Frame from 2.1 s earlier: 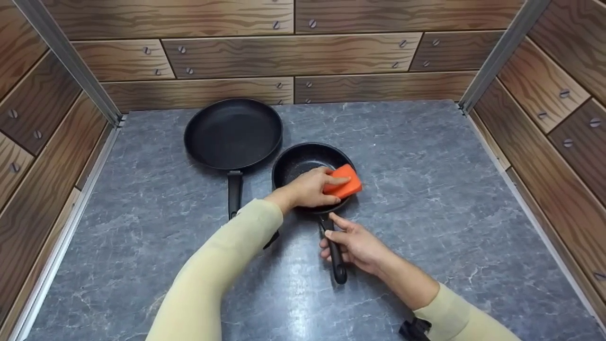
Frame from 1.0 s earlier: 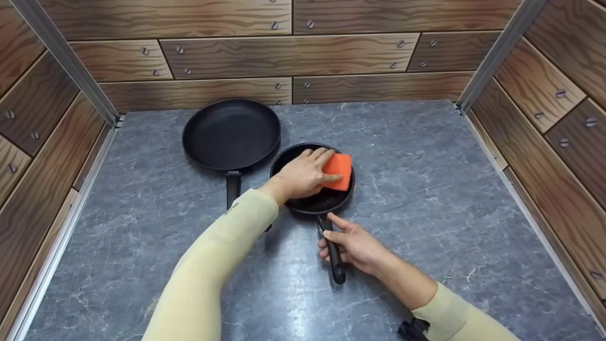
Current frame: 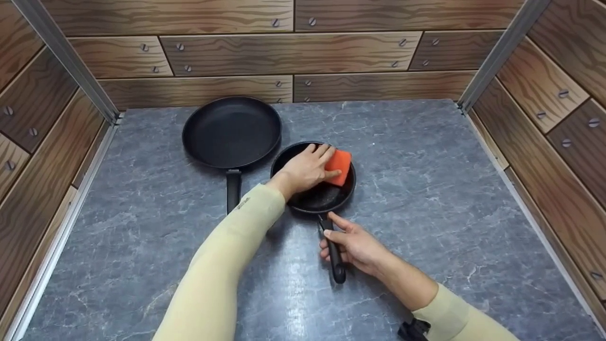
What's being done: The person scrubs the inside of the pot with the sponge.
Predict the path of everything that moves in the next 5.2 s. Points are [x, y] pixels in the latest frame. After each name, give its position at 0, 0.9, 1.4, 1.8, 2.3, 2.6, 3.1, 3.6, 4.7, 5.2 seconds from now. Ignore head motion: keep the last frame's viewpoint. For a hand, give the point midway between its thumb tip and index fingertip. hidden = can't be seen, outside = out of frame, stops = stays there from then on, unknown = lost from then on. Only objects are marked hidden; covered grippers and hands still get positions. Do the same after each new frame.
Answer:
orange sponge: [335, 167] [326, 158] [318, 154] [312, 152] [304, 152] [301, 152] [295, 155] [292, 158] [287, 166] [286, 171]
left hand: [341, 179] [334, 171] [328, 166] [322, 164] [314, 163] [308, 165] [301, 169] [295, 175] [287, 180] [291, 186]

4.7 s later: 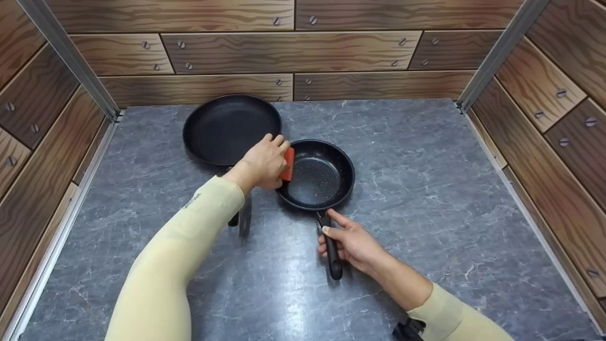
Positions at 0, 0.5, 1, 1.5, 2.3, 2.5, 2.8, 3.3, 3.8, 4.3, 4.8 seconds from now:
orange sponge: [287, 164] [286, 168] [287, 175] [288, 182] [297, 189] [297, 189] [302, 190] [306, 191] [313, 189] [318, 187] [323, 186]
left hand: [287, 178] [291, 184] [292, 187] [297, 192] [309, 200] [310, 200] [315, 202] [317, 202] [323, 201] [328, 201] [333, 199]

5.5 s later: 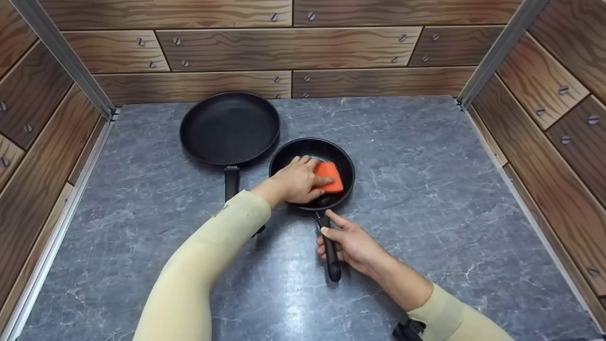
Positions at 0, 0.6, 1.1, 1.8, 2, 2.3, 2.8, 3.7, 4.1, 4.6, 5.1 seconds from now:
orange sponge: [328, 177] [326, 170] [319, 166] [310, 165] [310, 166] [310, 169] [310, 175] [314, 174] [297, 162] [252, 154] [207, 158]
left hand: [337, 191] [336, 185] [330, 181] [320, 179] [320, 180] [320, 183] [320, 191] [324, 190] [309, 180] [267, 171] [225, 173]

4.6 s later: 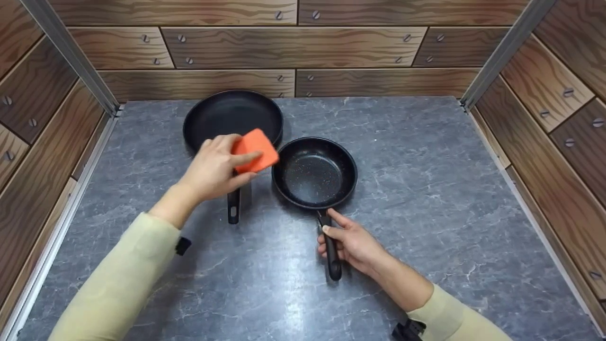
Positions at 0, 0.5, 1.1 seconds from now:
orange sponge: [255, 152] [211, 155] [180, 180]
left hand: [269, 169] [228, 171] [199, 191]

